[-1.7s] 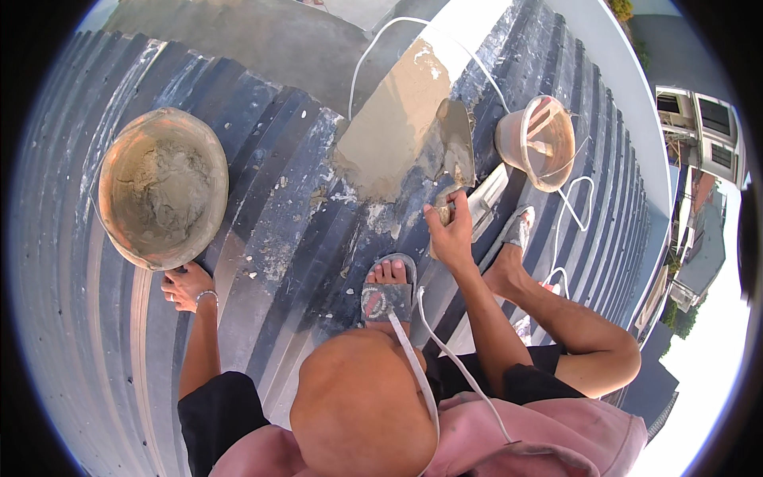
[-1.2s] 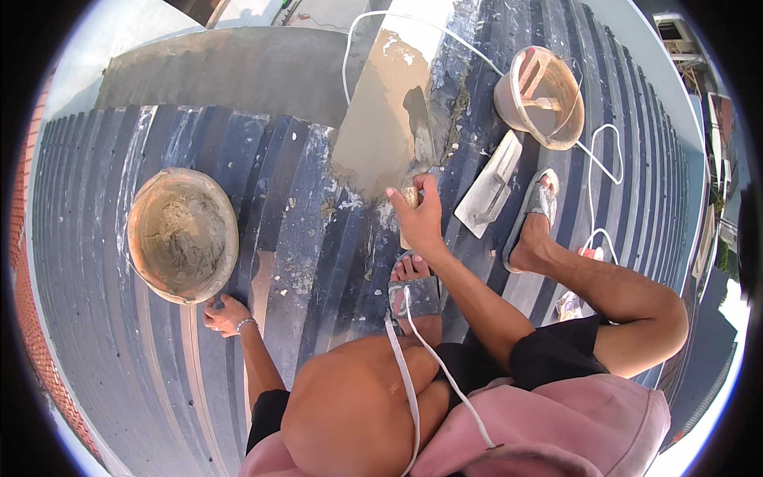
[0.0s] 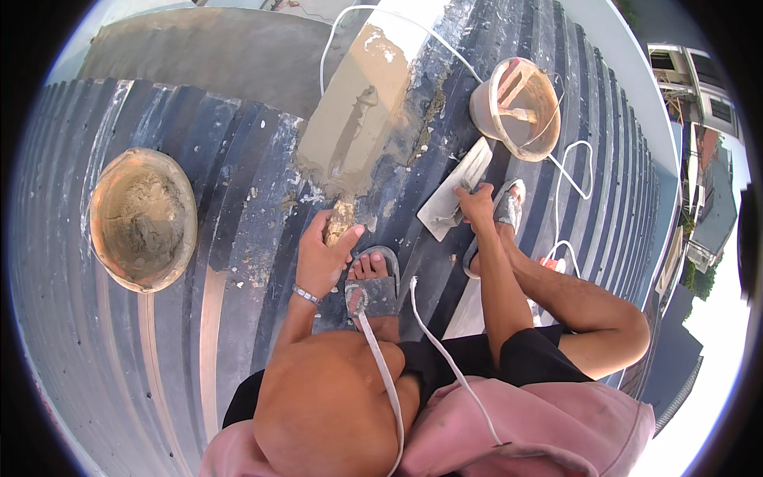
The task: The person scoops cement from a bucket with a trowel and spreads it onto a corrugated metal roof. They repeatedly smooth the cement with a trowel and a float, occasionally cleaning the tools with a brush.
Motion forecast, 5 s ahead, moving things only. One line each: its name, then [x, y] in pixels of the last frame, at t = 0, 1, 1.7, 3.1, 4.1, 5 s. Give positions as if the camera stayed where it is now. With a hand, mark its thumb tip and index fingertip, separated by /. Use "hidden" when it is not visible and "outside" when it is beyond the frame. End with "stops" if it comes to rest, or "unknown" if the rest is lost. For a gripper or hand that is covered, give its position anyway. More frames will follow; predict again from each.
wooden-handled masonry trowel: [347, 173] [332, 171] [317, 185] [146, 293] [154, 273] [154, 273]
rectangular steel finishing float: [455, 191] [450, 214] [448, 207] [422, 154] [393, 151] [334, 211]
left hand: [363, 228]/[350, 224] [344, 229]/[320, 210] [300, 240]/[285, 212] [158, 352]/[176, 318] [336, 215]/[360, 211] [284, 207]/[310, 190]
right hand: [467, 187]/[482, 186] [458, 215]/[429, 218] [463, 213]/[440, 221] [426, 142]/[418, 153] [404, 141]/[380, 142] [523, 124]/[516, 109]

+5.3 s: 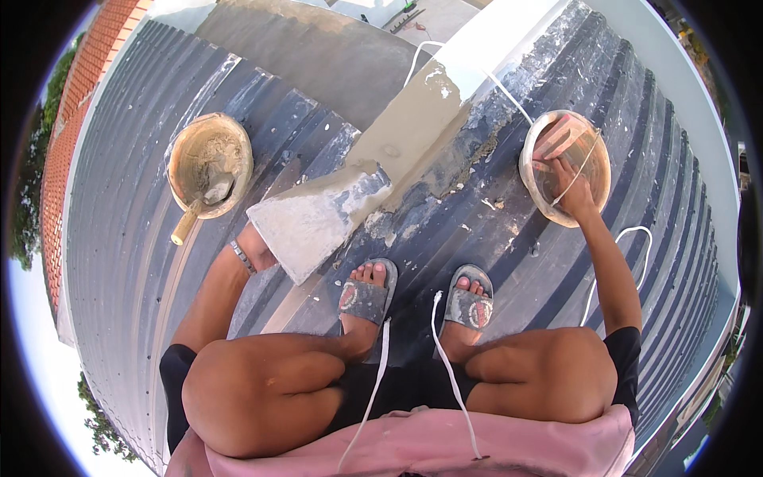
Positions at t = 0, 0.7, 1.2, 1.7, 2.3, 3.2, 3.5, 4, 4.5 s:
rectangular steel finishing float: [317, 217] [310, 212] [294, 219] [324, 228] [309, 235] [304, 208] [312, 184] [500, 132] [525, 149]
paintbrush with red-tipped handle: [548, 167] [605, 192] [626, 212] [420, 167] [433, 139] [420, 144] [536, 200] [621, 183] [635, 127]
left hand: [289, 207]/[309, 206] [278, 195]/[295, 197] [272, 198]/[292, 198] [312, 225]/[322, 209] [286, 240]/[296, 227] [279, 215]/[281, 193] [289, 176]/[308, 167] [504, 108]/[503, 124] [534, 129]/[528, 140]
right hand: [559, 188]/[552, 161] [595, 181]/[600, 188] [628, 195]/[631, 197] [410, 170]/[414, 155] [423, 136]/[430, 132] [415, 137]/[420, 136] [512, 182]/[518, 177] [600, 165]/[597, 169] [612, 110]/[603, 114]

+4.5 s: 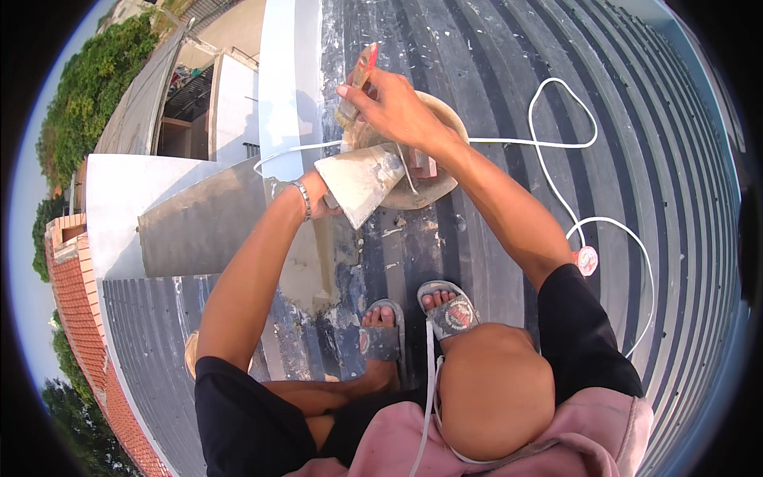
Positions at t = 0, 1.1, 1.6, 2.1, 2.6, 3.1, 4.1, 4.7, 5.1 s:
rectangular steel finishing float: [360, 179] [376, 163] [372, 164] [366, 163] [372, 166] [366, 173] [349, 173] [340, 190] [327, 198]
paintbrush with red-tipped handle: [358, 83] [397, 136] [389, 125] [403, 133] [390, 128] [398, 150] [405, 178] [400, 159] [398, 150]
left hand: [347, 161]/[357, 169] [362, 150]/[367, 159] [352, 150]/[359, 158] [347, 154]/[360, 161] [349, 162]/[359, 170] [352, 175]/[361, 175] [320, 181]/[334, 176] [317, 206]/[321, 192] [296, 222]/[304, 202]
right hand: [345, 91]/[358, 94] [384, 135]/[388, 135] [381, 132]/[391, 131] [380, 137]/[382, 141] [381, 132]/[389, 135] [387, 153]/[388, 154] [394, 178]/[390, 172] [394, 163]/[399, 160] [392, 158]/[396, 157]

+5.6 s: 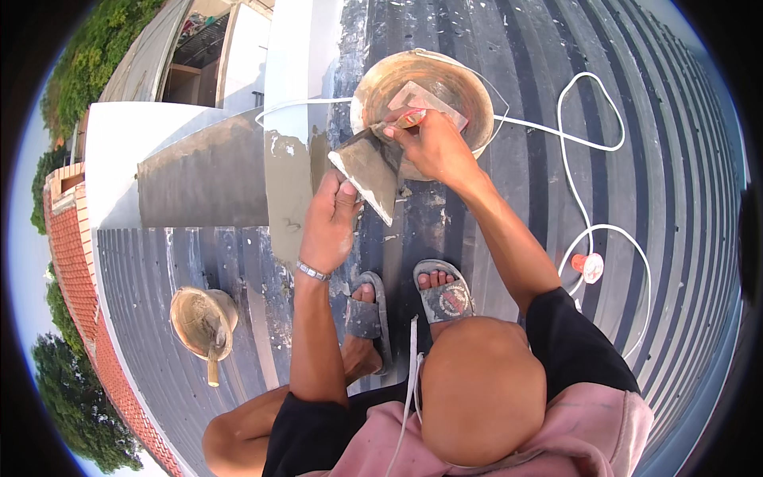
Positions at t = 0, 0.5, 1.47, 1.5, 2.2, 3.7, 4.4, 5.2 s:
rectangular steel finishing float: [368, 171] [364, 164] [348, 174] [344, 173] [331, 103] [617, 67] [614, 25] [422, 4]
paintbrush with red-tipped handle: [399, 123] [431, 110] [453, 118] [456, 114] [475, 98] [471, 125] stops
left hand: [349, 176]/[360, 167] [333, 183]/[345, 163] [312, 202]/[324, 180] [308, 207]/[317, 183] [280, 128]/[320, 112] [179, 315]/[188, 312] [224, 404]/[231, 403] [317, 296]/[324, 295]
right hand: [393, 125]/[396, 120] [412, 120]/[412, 113] [439, 123]/[438, 113] [442, 116]/[441, 108] [461, 103]/[475, 102] [625, 41]/[624, 59] [615, 14]/[616, 26] [444, 26]/[498, 13]

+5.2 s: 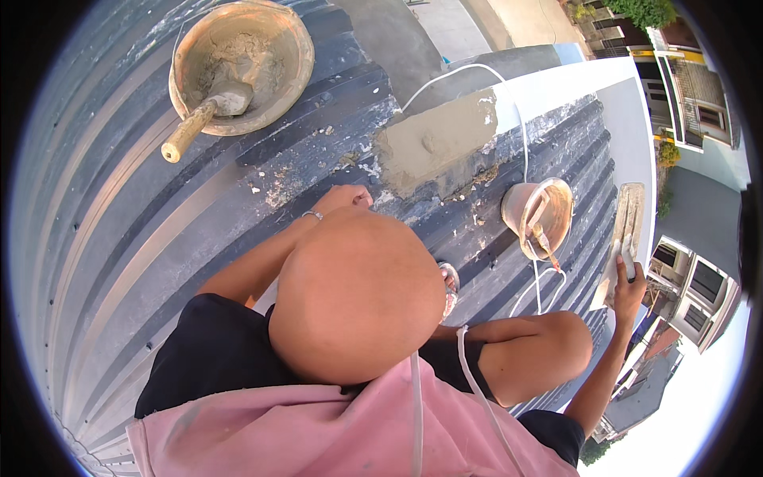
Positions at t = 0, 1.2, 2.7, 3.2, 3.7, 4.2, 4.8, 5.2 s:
rectangular steel finishing float: [624, 242] [473, 196] [458, 151] [481, 149] [428, 159] [495, 132] [441, 147] [500, 130]
left hand: [372, 201]/[367, 204] [358, 84]/[358, 83] stops
right hand: [621, 258]/[623, 268] [470, 217]/[480, 217] [463, 165]/[476, 165] [479, 154]/[486, 161] [435, 175]/[449, 174] [497, 133]/[508, 136] [453, 154]/[462, 149] [495, 125]/[506, 129]

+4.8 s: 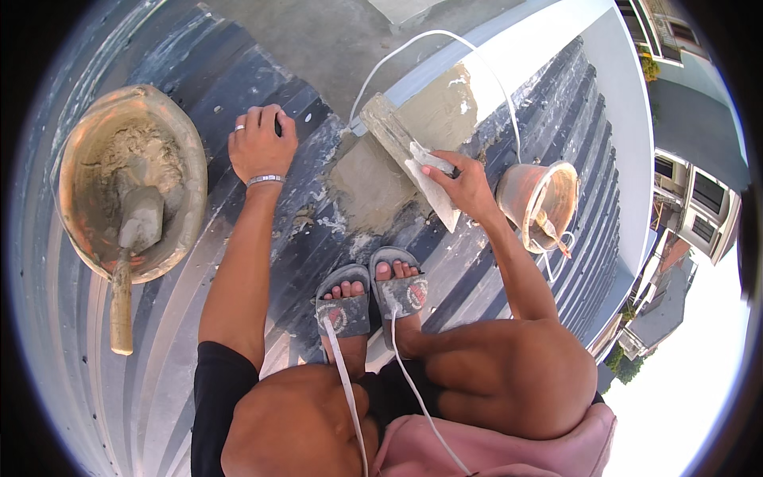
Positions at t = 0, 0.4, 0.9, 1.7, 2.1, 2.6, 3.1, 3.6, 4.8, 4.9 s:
rectangular steel finishing float: [411, 159] [480, 111] [391, 175] [382, 182] [457, 143] [439, 162] [390, 182] [457, 131] [433, 173] [408, 192]
left hand: [280, 113]/[276, 113] [280, 113]/[276, 112] [277, 119]/[275, 110] [269, 152]/[266, 137] [271, 150]/[265, 135] [266, 152]/[261, 136] stops
right hand: [428, 167]/[438, 151] [473, 109]/[486, 106] [408, 187]/[415, 170] [400, 195]/[409, 173] [455, 151]/[468, 141] [446, 176]/[458, 161] [409, 209]/[410, 186] [456, 148]/[459, 137] [442, 193]/[443, 182] [419, 219]/[418, 207]

